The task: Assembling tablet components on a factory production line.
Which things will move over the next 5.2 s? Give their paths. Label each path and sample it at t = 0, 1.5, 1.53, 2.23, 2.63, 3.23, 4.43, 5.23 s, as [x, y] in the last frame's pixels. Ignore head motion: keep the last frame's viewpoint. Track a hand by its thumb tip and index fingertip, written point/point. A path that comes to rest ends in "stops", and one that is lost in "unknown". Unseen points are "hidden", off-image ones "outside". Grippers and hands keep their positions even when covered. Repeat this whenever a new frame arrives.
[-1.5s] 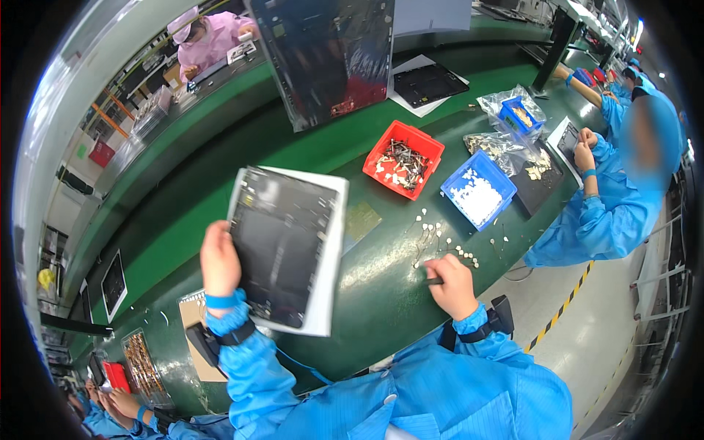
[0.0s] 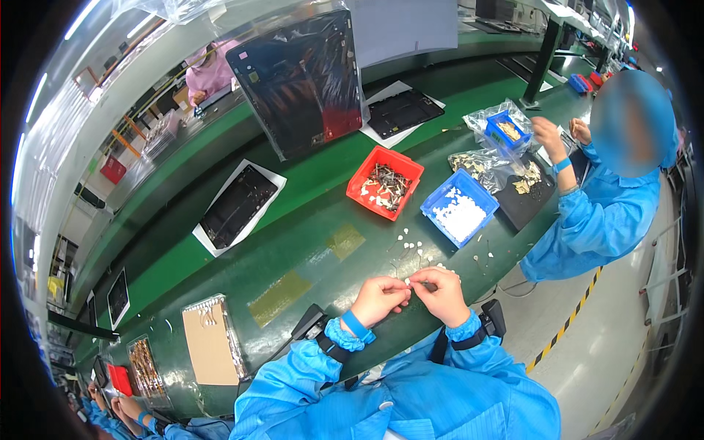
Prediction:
black tablet housing with white sheet: [403, 111] [403, 111] [403, 111] [371, 125] [286, 165] [160, 271] [318, 344] [326, 344]
black tweezers: hidden [402, 315] [402, 315] [395, 316] [402, 316] [419, 297] [379, 354] [399, 188]
left hand: [408, 293]/[410, 290] [335, 207]/[338, 201] [327, 193]/[330, 185] [330, 160]/[330, 157] [246, 182]/[242, 187] [158, 231]/[156, 212] [319, 302]/[317, 303] [315, 316]/[312, 314]
right hand: [414, 288]/[412, 281] [389, 306]/[388, 303] [385, 310]/[384, 307] [383, 310]/[383, 305] [385, 309]/[384, 305] [399, 289]/[401, 288] [375, 358]/[377, 353] [397, 197]/[403, 191]

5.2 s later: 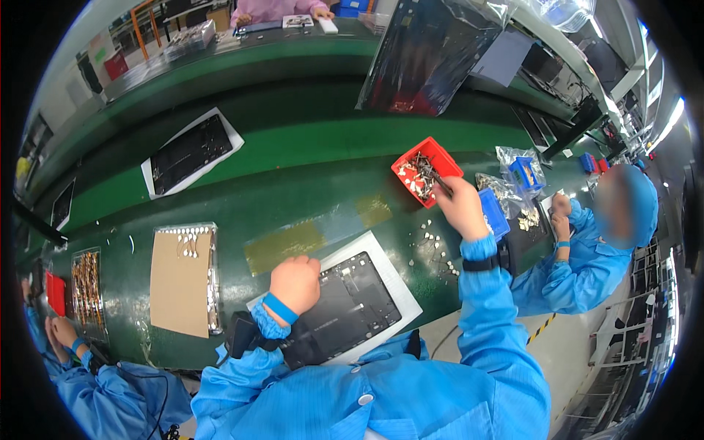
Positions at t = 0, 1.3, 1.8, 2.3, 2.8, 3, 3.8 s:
black tweezers: [440, 183] [364, 233] [384, 212] [357, 231] [358, 237] [358, 238] [376, 243]
left hand: [313, 278]/[311, 275] [321, 275]/[318, 272] [323, 277]/[320, 274] [327, 277]/[323, 253] stops
right hand: [436, 190]/[441, 187] [363, 244]/[368, 240] [363, 225]/[368, 225] [338, 238]/[343, 229] [338, 242]/[344, 235] [339, 242]/[344, 236] [354, 252]/[362, 241]

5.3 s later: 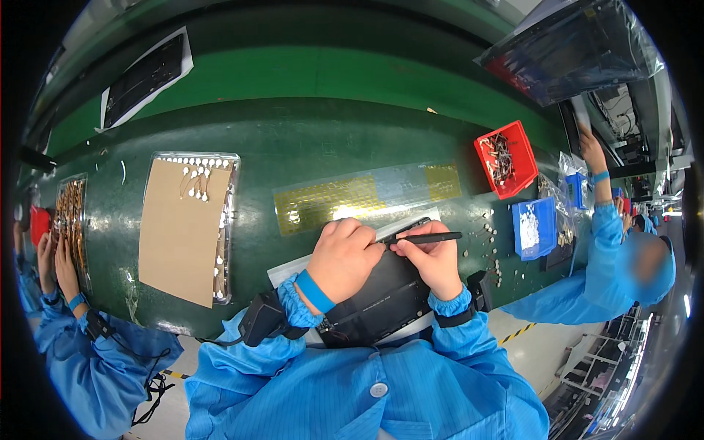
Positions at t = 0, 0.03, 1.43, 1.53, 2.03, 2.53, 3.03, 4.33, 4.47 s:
black tablet housing with white sheet: [368, 288] [369, 288] [379, 284] [381, 286] [378, 109] [345, 54] [366, 58] stops
black tweezers: [427, 238] [427, 238] [497, 278] [497, 284] [475, 285] [461, 285] [467, 278] [496, 311] [498, 314]
bunch of small white discs with wires: [195, 181] [195, 181] [195, 181] [195, 181] hidden hidden hidden [152, 188] [229, 213]
left hand: [369, 258]/[381, 250] [369, 258]/[381, 250] [351, 249]/[348, 245] [358, 251]/[353, 250] [350, 53]/[351, 48] [332, 13]/[340, 2] [253, 203]/[253, 185] [154, 177]/[149, 179] [219, 192]/[215, 190]
right hand: [401, 244]/[410, 235] [401, 244]/[410, 235] [477, 272]/[494, 268] [481, 278]/[497, 274] [461, 276]/[477, 274] [442, 279]/[460, 276] [452, 274]/[466, 268] unknown

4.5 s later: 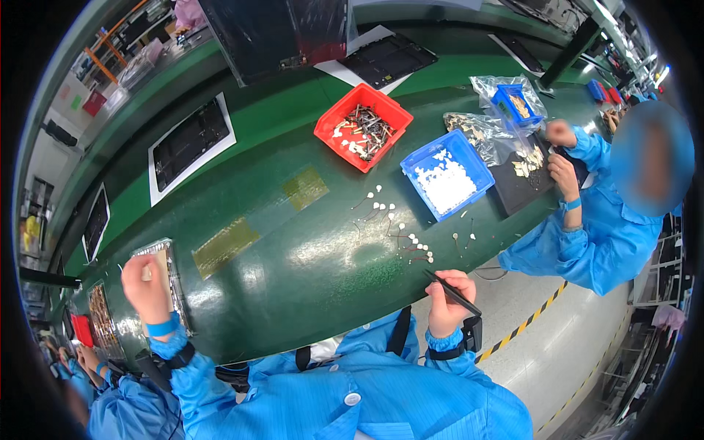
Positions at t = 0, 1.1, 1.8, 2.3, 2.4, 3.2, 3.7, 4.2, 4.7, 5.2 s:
black tweezers: [453, 293] [404, 266] [401, 255] [443, 243] [448, 242] [456, 239] [457, 248] [454, 235] [464, 237] [494, 249]
bunch of small white discs with wires: [146, 271] [382, 249] [383, 243] [383, 245] [382, 244] hidden hidden hidden hidden hidden
left hand: [155, 262]/[152, 261] [372, 274]/[378, 257] [373, 273]/[378, 256] [374, 273]/[383, 254] [378, 276]/[388, 256] [400, 275]/[409, 254] [398, 259]/[413, 245] [408, 255]/[421, 240] [420, 248]/[433, 234] [428, 247]/[441, 235]
right hand: [432, 286]/[449, 281] [402, 254]/[399, 246] [403, 251]/[397, 246] [428, 236]/[420, 232] [428, 235]/[421, 232] [432, 230]/[424, 228] [436, 232]/[426, 231] [441, 225]/[432, 221] [450, 227]/[441, 223] [471, 234]/[464, 231]

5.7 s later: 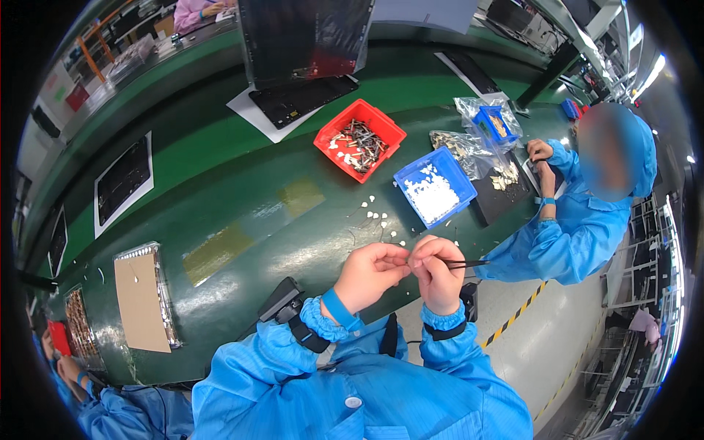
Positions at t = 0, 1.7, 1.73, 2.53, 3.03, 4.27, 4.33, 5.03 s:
black tablet housing with white sheet: [300, 98] [269, 101] [268, 102] [161, 115] [221, 306] [275, 308] [275, 310] [281, 313]
black tweezers: [462, 264] [366, 247] [367, 248] [386, 222] hidden [332, 322] [331, 325] [357, 135]
left hand: [406, 268]/[408, 257] [239, 148]/[241, 148] [237, 148]/[239, 147] [151, 139]/[139, 141] [200, 232]/[205, 204] [307, 246]/[301, 240] [307, 247]/[300, 242] [297, 258]/[293, 254]
right hand: [425, 257]/[421, 257] [341, 246]/[342, 241] [341, 245]/[343, 240] [358, 217]/[357, 214] [388, 188]/[391, 188] [328, 329]/[334, 322] [328, 330]/[333, 323] [367, 144]/[371, 136]

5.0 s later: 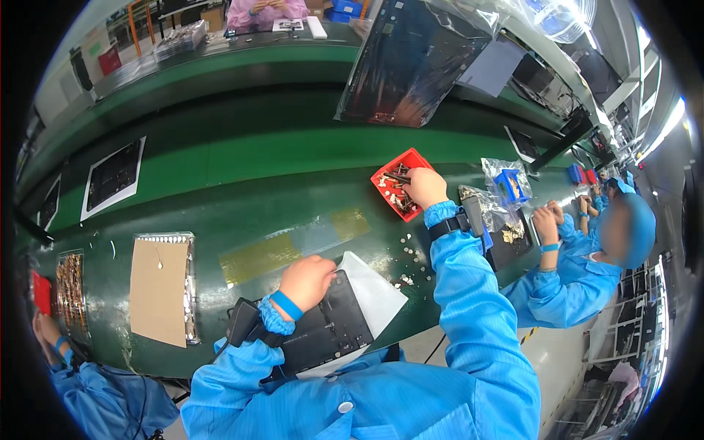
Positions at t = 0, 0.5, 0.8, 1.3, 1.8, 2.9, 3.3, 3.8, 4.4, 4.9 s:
black tablet housing with white sheet: [317, 324] [315, 328] [310, 330] [306, 329] [305, 329] [299, 329] stops
black tweezers: [398, 177] [414, 176] [374, 277] [357, 273] [356, 273] [341, 254] [341, 256] [342, 256] [344, 256] [353, 276]
left hand: [333, 277]/[330, 273] [333, 284]/[333, 276] [312, 287]/[313, 271] [307, 292]/[307, 280] [308, 296]/[307, 283] [308, 302]/[304, 275] unknown
right hand: [406, 186]/[410, 180] [415, 187]/[420, 185] [358, 281]/[366, 282] [351, 279]/[359, 280] [354, 276]/[362, 280] [316, 260]/[327, 255] [317, 261]/[328, 255] unknown

